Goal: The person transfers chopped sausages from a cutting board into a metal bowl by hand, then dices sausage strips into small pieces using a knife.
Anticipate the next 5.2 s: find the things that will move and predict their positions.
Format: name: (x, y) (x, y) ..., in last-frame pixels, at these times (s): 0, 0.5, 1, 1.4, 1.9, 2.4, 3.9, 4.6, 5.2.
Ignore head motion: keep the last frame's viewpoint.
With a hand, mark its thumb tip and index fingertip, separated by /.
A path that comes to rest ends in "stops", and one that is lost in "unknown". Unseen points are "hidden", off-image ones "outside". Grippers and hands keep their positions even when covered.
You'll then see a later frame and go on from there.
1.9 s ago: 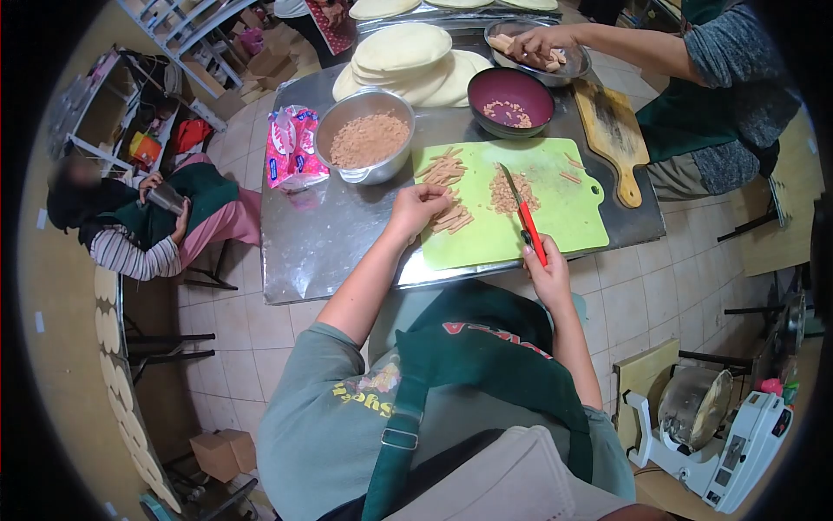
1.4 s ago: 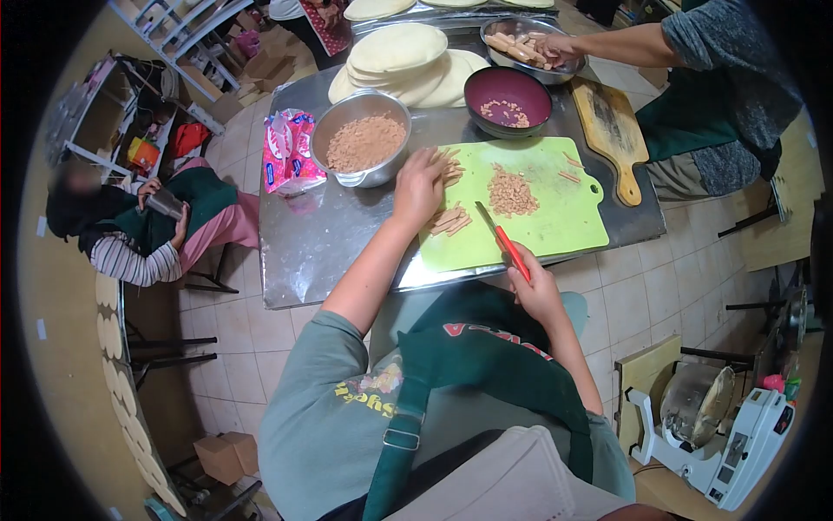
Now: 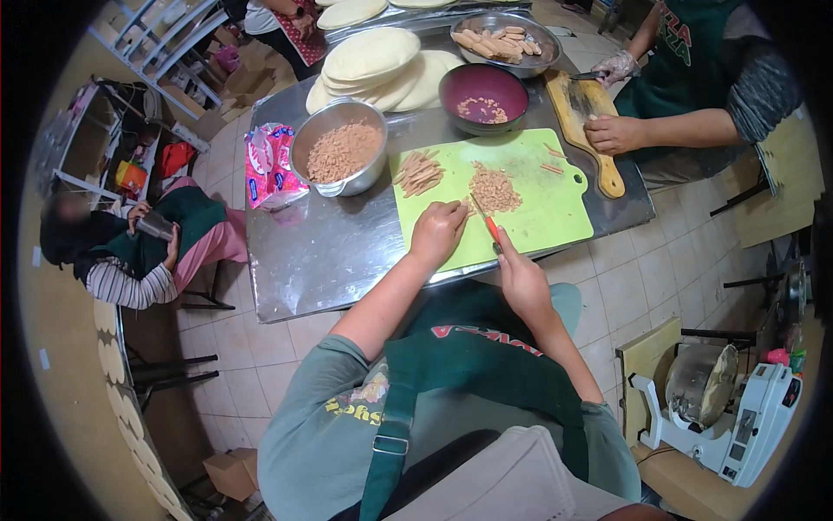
red-handled knife: (489, 223) (486, 233) (483, 230) (478, 223) (479, 225) (480, 226) (483, 239) (470, 224) (473, 230)
left hand: (466, 218)/(467, 208) (466, 216)/(466, 209) (466, 214)/(463, 213) (464, 218)/(462, 216) (462, 220)/(461, 218) (461, 221)/(461, 216) (459, 221)/(454, 221) stops
right hand: (503, 261)/(501, 230) (501, 272)/(493, 239) (499, 266)/(492, 237) (494, 259)/(487, 229) (494, 260)/(488, 229) (496, 261)/(489, 231) (500, 276)/(491, 246) (487, 260)/(477, 229) (490, 266)/(484, 235)

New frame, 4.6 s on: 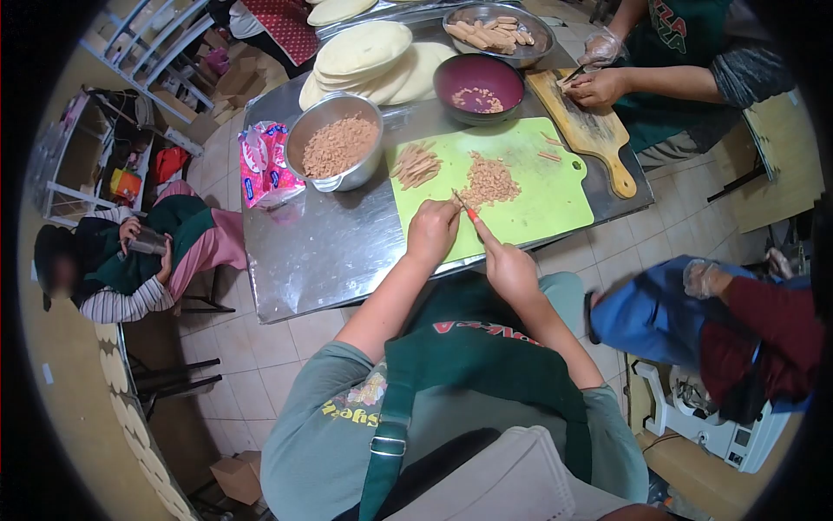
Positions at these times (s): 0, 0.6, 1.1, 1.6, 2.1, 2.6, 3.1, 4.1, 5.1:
red-handled knife: (471, 215) (474, 221) (484, 234) (477, 221) (482, 234) (476, 221) (472, 224) (477, 233) (461, 216)
right hand: (490, 251)/(479, 220) (493, 257)/(486, 226) (500, 272)/(494, 242) (496, 258)/(488, 228) (498, 270)/(491, 240) (497, 257)/(488, 228) (490, 255)/(481, 226) (496, 268)/(486, 239) (483, 247)/(471, 217)

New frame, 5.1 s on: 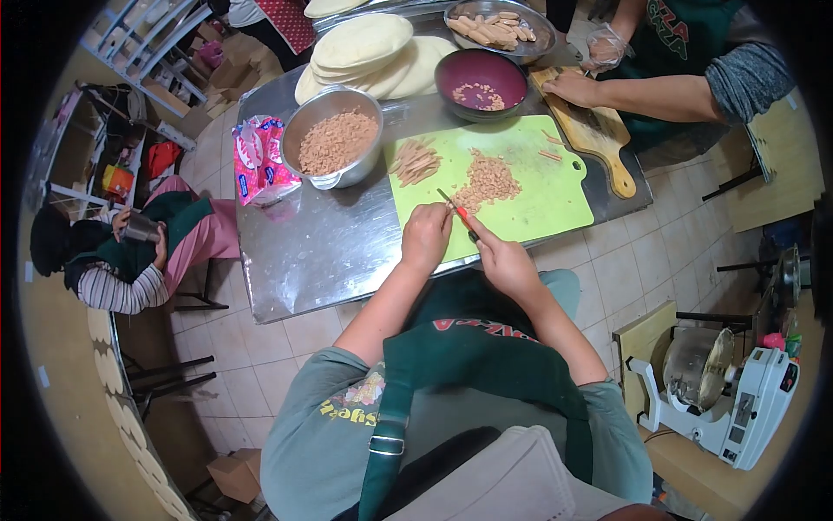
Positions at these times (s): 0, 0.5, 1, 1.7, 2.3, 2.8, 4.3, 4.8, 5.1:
red-handled knife: (461, 214) (485, 235) (467, 226) (481, 238) (459, 219) (473, 234) (462, 236) (463, 239) (455, 226)
left hand: (452, 215)/(446, 214) (450, 216)/(446, 212) (450, 217)/(445, 217) (447, 221)/(447, 216) (446, 220)/(443, 218) (443, 221)/(439, 220) (440, 222)/(436, 222) stops
right hand: (482, 245)/(471, 215) (503, 272)/(496, 242) (490, 260)/(479, 230) (498, 274)/(492, 244) (480, 254)/(471, 224) (493, 271)/(484, 241) (483, 272)/(471, 241) (488, 274)/(476, 244) (478, 255)/(465, 229)

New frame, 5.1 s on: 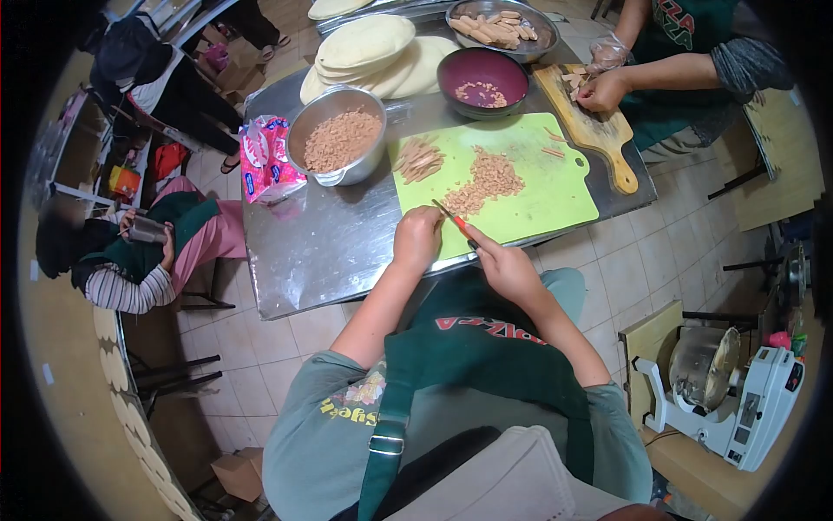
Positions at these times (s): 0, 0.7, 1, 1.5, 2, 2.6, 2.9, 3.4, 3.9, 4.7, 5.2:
red-handled knife: (458, 223) (467, 233) (462, 234) (468, 244) (458, 234) (470, 243) (454, 234) (465, 246) (453, 235) (464, 246) (478, 230)
left hand: (438, 221)/(438, 220) (440, 222)/(438, 221) (440, 223)/(438, 220) (438, 219)/(433, 218) (437, 221)/(433, 221) (433, 223)/(432, 221) (435, 223)/(430, 223) (430, 222)/(424, 223) (432, 223)/(424, 224) (429, 220)/(420, 217) (417, 218)/(414, 204)
right hand: (481, 252)/(468, 225) (490, 267)/(479, 237) (486, 268)/(473, 238) (489, 279)/(478, 249) (480, 268)/(467, 238) (492, 278)/(482, 248) (476, 267)/(465, 238) (489, 280)/(477, 250) (477, 269)/(464, 239) (487, 281)/(476, 249) (498, 267)/(489, 237)

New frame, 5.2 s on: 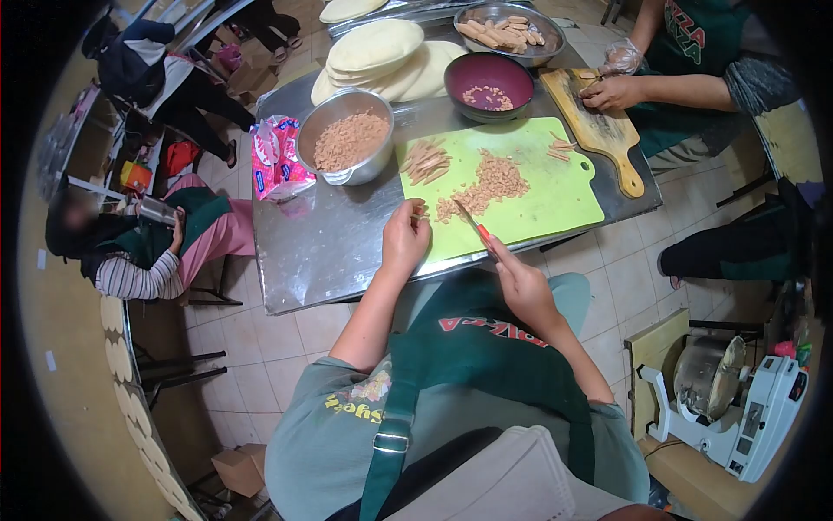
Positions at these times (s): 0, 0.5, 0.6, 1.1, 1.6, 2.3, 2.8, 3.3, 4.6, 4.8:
red-handled knife: (482, 231) (528, 195) (540, 177) (552, 162) (552, 162) (553, 163) (553, 166) (564, 166) (574, 165) (574, 164)
pile of diced sausage: (491, 184) (491, 184) (491, 184) (504, 181) (513, 182) (503, 178) stops
small bunch of sausage strips: (560, 148) (560, 148) (560, 148) (560, 148) (560, 148) (560, 148) (560, 148) hidden (559, 136) (540, 129)
left hand: (423, 219)/(420, 204) (443, 223)/(427, 200) (445, 225)/(428, 197) (484, 195)/(483, 171) (508, 164)/(512, 151) (492, 227)/(468, 180) (520, 170)/(522, 147) (560, 166)/(577, 141) (559, 151)/(559, 142) (546, 138)/(544, 128)
right hand: (501, 268)/(493, 238) (540, 229)/(543, 201) (548, 208)/(552, 188) (553, 191)/(555, 177) (556, 191)/(559, 175) (556, 191)/(557, 177) (555, 193)/(558, 180) (562, 195)/(566, 180) (569, 192)/(566, 180) (568, 192)/(565, 181)

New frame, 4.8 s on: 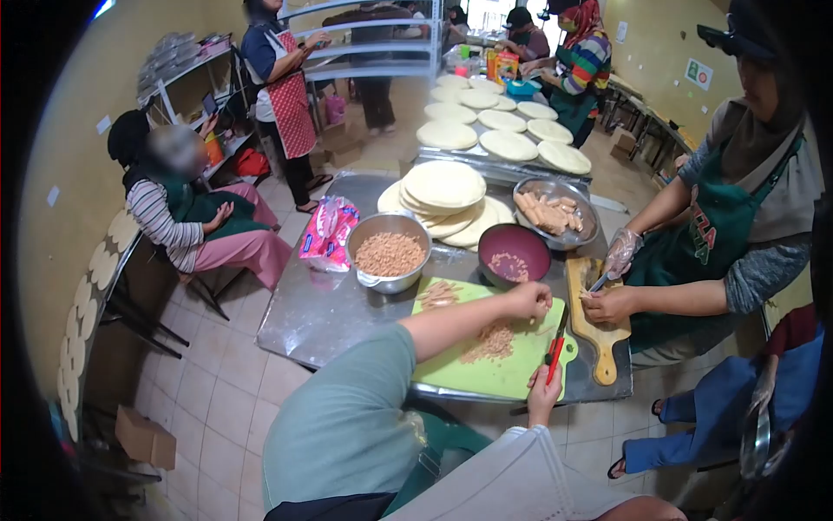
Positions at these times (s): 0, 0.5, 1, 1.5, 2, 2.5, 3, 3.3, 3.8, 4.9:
red-handled knife: (558, 344) (553, 345) (535, 352) (540, 359) (542, 357) (542, 357) (545, 351) (526, 350) (476, 382) (478, 363)
small bunch of sausage strips: (541, 307) (438, 330) (440, 339) (438, 332) (438, 332) (436, 335) (434, 338) (433, 340) (433, 340) (440, 345)
small bunch of sausage strips: hidden hidden (547, 333) (552, 337) (550, 333) (534, 313) (434, 326) (436, 333) (438, 333) (445, 337)
left hand: (544, 316)/(546, 307) (436, 339)/(443, 332) (446, 344)/(447, 333) (553, 340)/(557, 326) (548, 335)/(551, 335) (544, 317)/(539, 313) (431, 332)/(435, 328) (436, 349)/(443, 330) (435, 349)/(444, 326) (438, 359)/(444, 331)
right hand: (544, 366)/(546, 356) (538, 368)/(543, 357) (529, 373)/(538, 359) (532, 376)/(542, 362) (534, 376)/(543, 362) (534, 375)/(543, 362) (534, 371)/(544, 359) (522, 373)/(531, 362) (487, 406)/(491, 391) (482, 392)/(488, 371)

